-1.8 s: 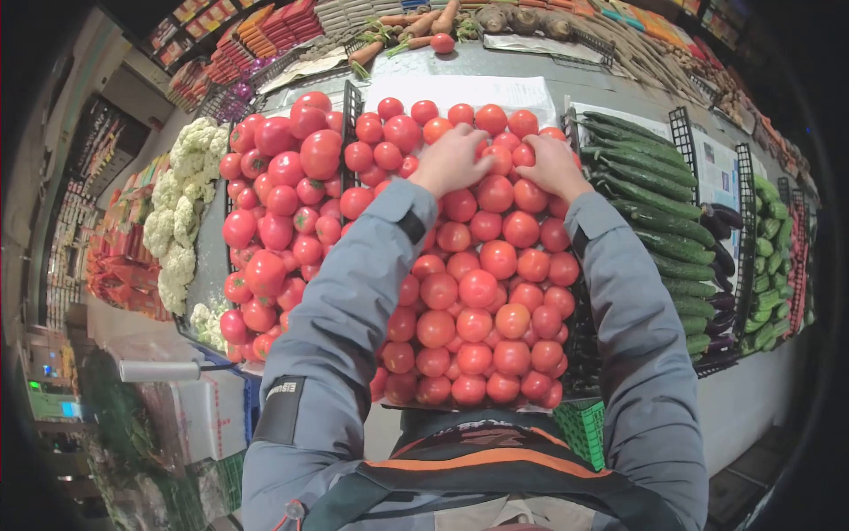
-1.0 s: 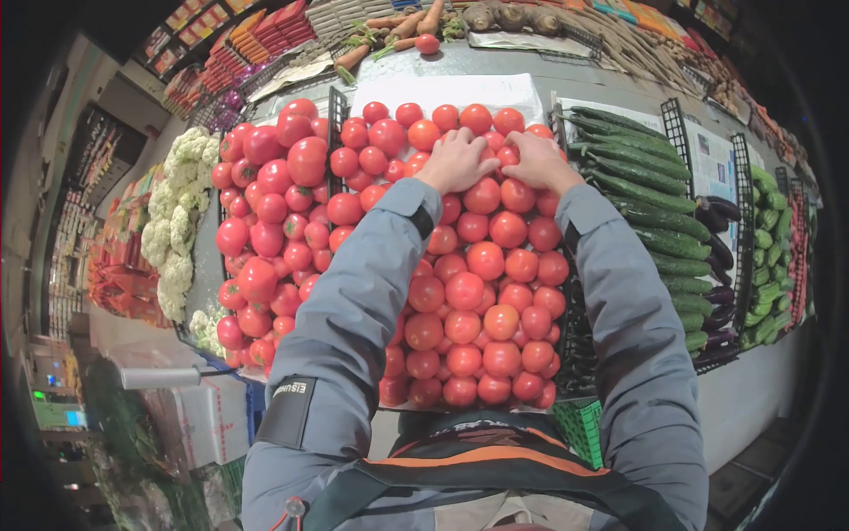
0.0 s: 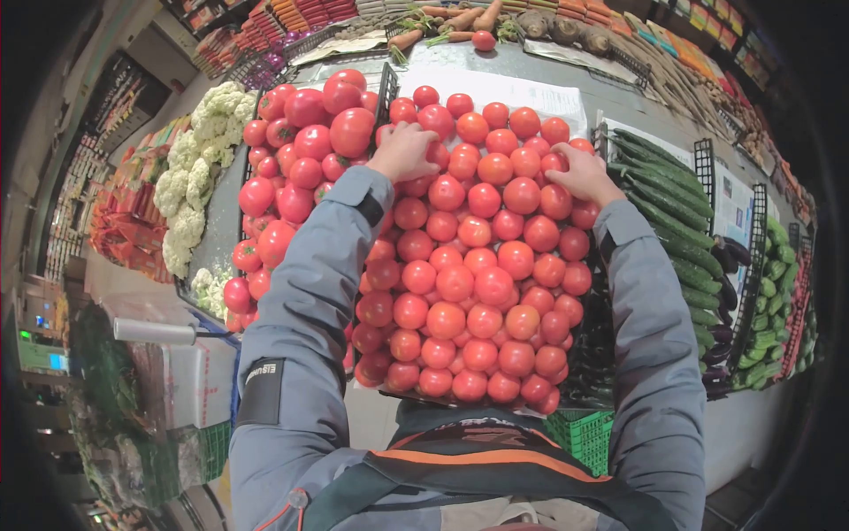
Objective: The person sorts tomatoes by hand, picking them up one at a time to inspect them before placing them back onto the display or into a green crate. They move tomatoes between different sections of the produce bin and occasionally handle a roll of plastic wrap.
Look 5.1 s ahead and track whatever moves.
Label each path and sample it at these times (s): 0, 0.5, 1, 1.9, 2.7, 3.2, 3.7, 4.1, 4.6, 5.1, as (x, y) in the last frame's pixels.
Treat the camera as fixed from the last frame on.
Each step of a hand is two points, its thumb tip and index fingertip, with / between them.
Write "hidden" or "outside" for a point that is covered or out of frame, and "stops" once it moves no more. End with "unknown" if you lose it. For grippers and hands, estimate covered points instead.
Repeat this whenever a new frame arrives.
round red tomato: (554, 165) (553, 164) (554, 165) (554, 165) (558, 159) (592, 179) stops
left hand: (432, 164)/(427, 143) (434, 168)/(431, 155) (427, 148)/(428, 137) (397, 164)/(412, 143) (400, 156)/(402, 146) (410, 121)/(404, 114) (417, 124)/(404, 108) (419, 130)/(400, 121) (458, 151)/(457, 142) (421, 321)/(426, 301)
right hand: (550, 173)/(552, 157) (551, 173)/(551, 155) (550, 178)/(553, 149) (555, 174)/(560, 151) (547, 155)/(555, 134) (523, 306)/(522, 271) (521, 377)/(520, 355) (531, 384)/(530, 363) (534, 380)/(535, 362) (501, 373)/(522, 338)

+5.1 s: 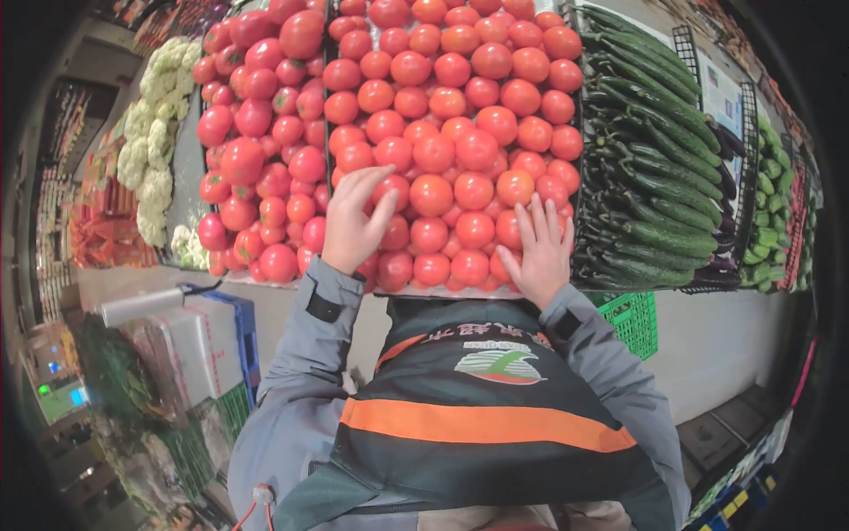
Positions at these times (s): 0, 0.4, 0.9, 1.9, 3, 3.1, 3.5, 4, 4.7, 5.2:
red tomato with green stem: (248, 244) (248, 244) (248, 244) (251, 251) (517, 153) stops
orange-red tomato: (272, 211) (272, 211) (272, 211) (272, 211) hidden hidden (302, 202) (344, 214) (560, 160) (566, 161)
left hand: (398, 195)/(399, 172) (364, 239)/(362, 223) (435, 319)/(442, 303) (249, 266)/(238, 236) (314, 220)/(293, 197) (315, 219)/(294, 194) (312, 214)/(294, 188) (344, 237)/(320, 174) (355, 251)/(352, 201) (355, 262)/(359, 228)
right hand: (500, 251)/(516, 208) (502, 253)/(517, 209) (482, 344)/(477, 339) (339, 338)/(344, 328) (505, 179)/(525, 138) (504, 173)/(524, 136) (503, 164)/(535, 138) (377, 235)/(382, 185) (533, 163)/(565, 153) (555, 168)/(577, 151)

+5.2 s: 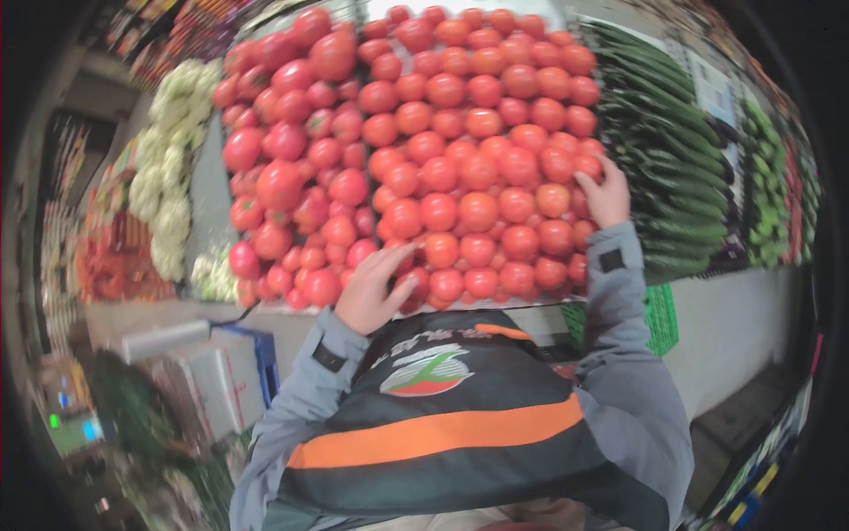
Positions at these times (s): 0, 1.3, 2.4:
small tomato with green stem: (247, 292) (250, 297) (233, 265)
small smooth red tomato: (236, 267) (236, 267) (226, 249)
left hand: (416, 276)/(416, 243) (253, 312)/(243, 285) (213, 245)/(234, 245)
right hand: (579, 174)/(595, 157) (255, 299)/(250, 288) (266, 335)/(264, 324)

